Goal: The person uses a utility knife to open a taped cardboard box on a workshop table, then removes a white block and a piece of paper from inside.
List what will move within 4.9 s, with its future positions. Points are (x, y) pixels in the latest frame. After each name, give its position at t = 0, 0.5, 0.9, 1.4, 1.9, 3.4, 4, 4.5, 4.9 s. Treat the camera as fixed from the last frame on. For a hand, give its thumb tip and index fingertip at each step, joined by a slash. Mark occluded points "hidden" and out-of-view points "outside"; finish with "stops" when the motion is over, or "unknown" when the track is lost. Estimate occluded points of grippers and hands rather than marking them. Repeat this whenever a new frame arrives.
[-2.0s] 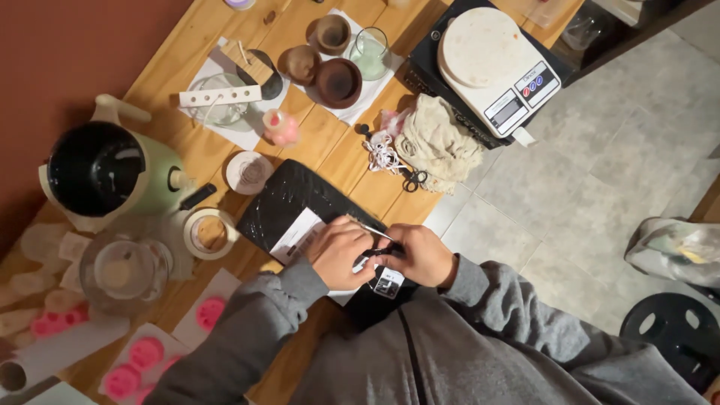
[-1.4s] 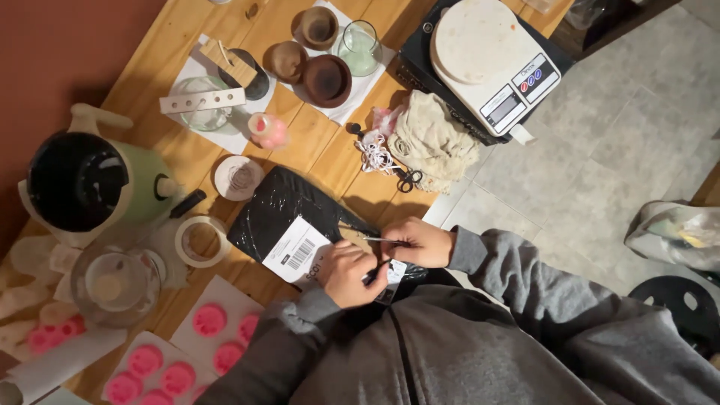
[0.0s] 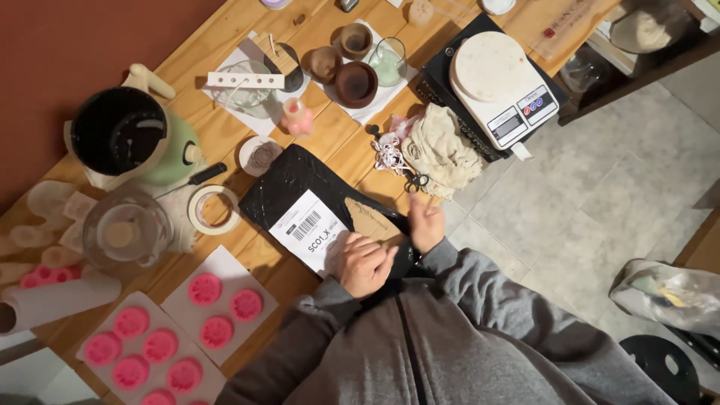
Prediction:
cardboard box: (321, 217) (326, 221) (327, 223) (327, 226) (327, 221) (329, 218) (330, 210) (342, 206) (336, 216)
black plastic wrapping with shipping label: (309, 214) (315, 216) (317, 218) (316, 222) (322, 219) (315, 216) (317, 216) (334, 237) (339, 226)
knife with yellow and black handle: (409, 216) (449, 276) (421, 273) (419, 252) (416, 229) (370, 179) (344, 166) (347, 155) hidden
left hand: (396, 249)/(377, 266) (388, 259)/(387, 258) (389, 267)/(381, 271) (394, 269)/(385, 271) (408, 273)/(401, 271) (343, 189)/(335, 177) (320, 177)/(298, 165) (299, 188)/(295, 185) (318, 159)/(279, 144)
right hand: (410, 199)/(415, 230) (451, 278)/(445, 276) (422, 281)/(425, 283) (592, 203)/(561, 204) (393, 244)/(411, 239) (372, 181)/(373, 168) (342, 184)/(335, 163) (350, 155)/(348, 158) (312, 154)/(304, 137)

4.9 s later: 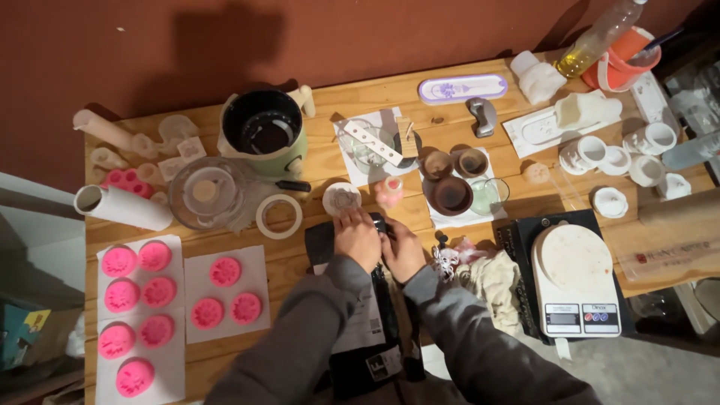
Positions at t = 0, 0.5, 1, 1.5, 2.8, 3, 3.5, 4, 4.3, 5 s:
black plastic wrapping with shipping label: (362, 308) (364, 310) (355, 309) (341, 312) (375, 327) (367, 326) (337, 318) (343, 308) (349, 310) (356, 314)
left hand: (381, 239)/(359, 208) (367, 227)/(362, 210) (348, 218)/(348, 215) (308, 220)/(311, 222) (322, 220)/(304, 214) (323, 231)/(306, 217) (312, 241)/(305, 232) (297, 259)/(307, 254) (329, 224)/(332, 220) (342, 243)/(330, 235)
right hand: (381, 237)/(384, 220) (380, 235)/(384, 212) (389, 214)/(385, 219) (400, 213)/(395, 218) (371, 266)/(369, 237) (365, 268)/(369, 236) (355, 269)/(361, 238) (359, 268)/(365, 236) (342, 251)/(352, 256) (438, 314)/(444, 311)

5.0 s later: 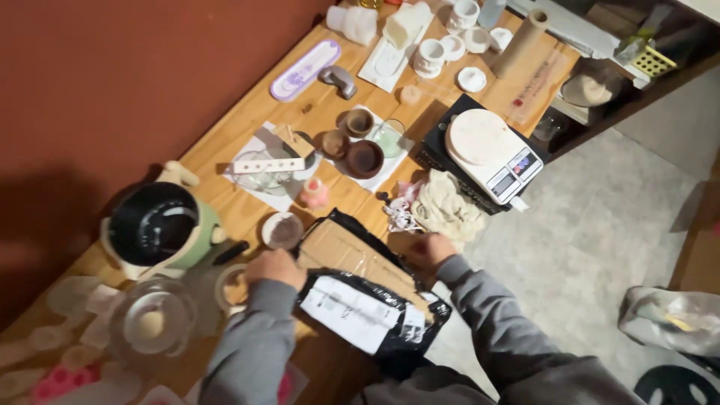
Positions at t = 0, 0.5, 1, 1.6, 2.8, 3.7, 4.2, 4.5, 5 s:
cardboard box: (362, 283) (355, 281) (342, 280) (341, 277) (350, 291) (358, 286) (350, 300) (341, 296) (345, 292)
black plastic wrapping with shipping label: (354, 312) (356, 319) (350, 318) (335, 317) (344, 322) (360, 305) (350, 312) (343, 326) (350, 322)
knife with yellow and black handle: hidden (419, 235) (334, 268) (307, 258) hidden (298, 225) stops
left hand: (297, 268)/(282, 271) (293, 282)/(288, 285) (289, 282)/(288, 277) (281, 282)/(284, 276) (285, 284)/(287, 288) (274, 244)/(265, 248) (291, 265)/(288, 273) (268, 335)/(274, 331) (270, 332)/(253, 320)
right hand: (413, 256)/(414, 250) (424, 247)/(420, 235) (332, 272)/(341, 261) (300, 260)/(308, 249) (288, 246)/(307, 242) (291, 235)/(306, 231) stops

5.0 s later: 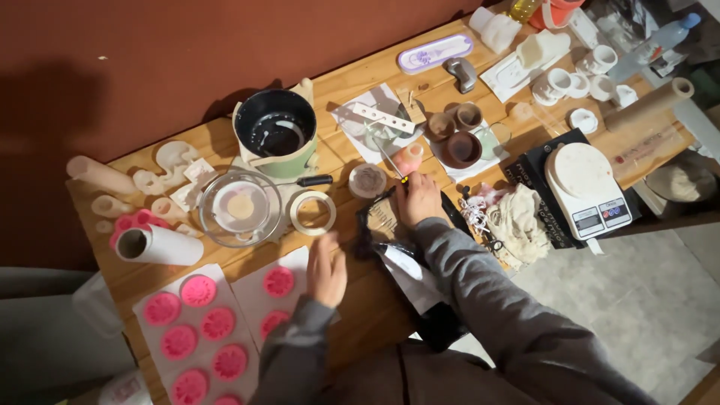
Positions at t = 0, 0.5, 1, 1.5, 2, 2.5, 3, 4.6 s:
cardboard box: (416, 253) (426, 247) (429, 246) (424, 246) (422, 244) (437, 247) (424, 247) (414, 275)
black plastic wrapping with shipping label: (414, 279) (380, 277) (422, 298) (422, 301) (389, 290) (389, 311) (393, 312) (436, 335)
knife with yellow and black handle: (403, 179) (434, 266) (402, 268) (401, 278) (408, 298) (462, 246) (393, 238) (489, 302)
left hand: (345, 254)/(334, 238) (383, 227)/(365, 214) (357, 231)/(359, 212) (343, 218)/(344, 210) (345, 216)/(341, 214) (375, 265)/(346, 255) (359, 268)/(354, 271) (416, 366)/(414, 345)
right hand: (395, 186)/(406, 185) (398, 288)/(407, 265) (395, 278)/(400, 257) (404, 292)/(405, 285) (404, 308)/(403, 297) (448, 249)/(448, 247) (376, 251)/(391, 236) (464, 293)/(478, 297)

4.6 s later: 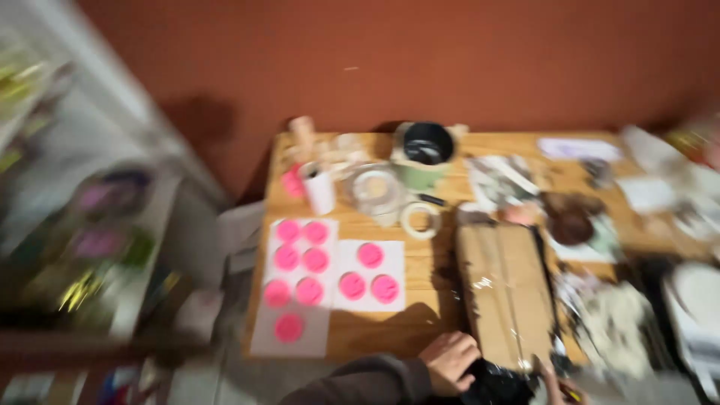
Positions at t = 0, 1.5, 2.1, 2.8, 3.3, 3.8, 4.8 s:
cardboard box: (506, 295) (537, 286) (523, 280) (512, 284) (510, 284) (507, 293) (507, 293)
black plastic wrapping with shipping label: (497, 382) (454, 387) (452, 376) outside outside (487, 399) (487, 399)
knife with yellow and black handle: (571, 394) outside (548, 320) (493, 290) (496, 292) (585, 314) (610, 331)
left hand: (470, 377)/(477, 356) (586, 373)/(613, 357) (474, 333)/(458, 333) (474, 375)/(478, 386) outside outside/(446, 380) (555, 312)/(562, 303)
right hand: (545, 368)/(560, 383) outside (547, 312)/(551, 317) (487, 299)/(495, 283) (490, 299)/(500, 287) (573, 302)/(576, 315) (618, 365)/(619, 366)

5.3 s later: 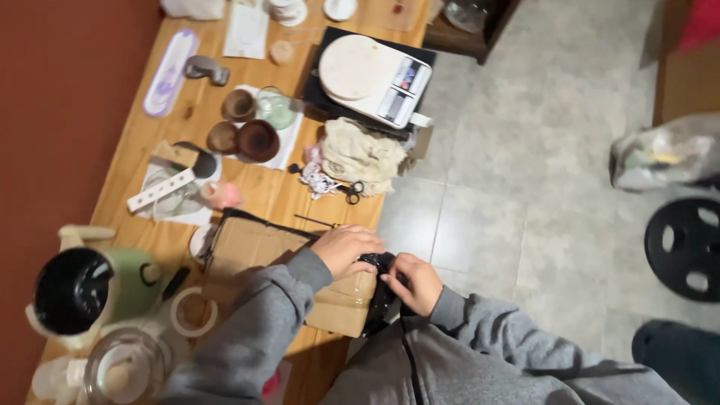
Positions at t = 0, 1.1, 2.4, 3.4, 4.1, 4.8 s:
cardboard box: (290, 276) (289, 272) (308, 271) (289, 276) stops
black plastic wrapping with shipping label: (382, 295) (382, 296) (390, 276) (375, 298) (384, 290) (378, 301)
left hand: (374, 271)/(383, 251) (376, 228)/(375, 230) (242, 203)/(238, 202) (317, 305)/(311, 274) (317, 320)/(285, 325) (354, 326)/(343, 318)
right hand: (384, 278)/(393, 280) (386, 268)/(390, 272) (355, 233)/(364, 230) (381, 321)/(383, 283) (381, 287)/(391, 285) (378, 284)/(390, 274)

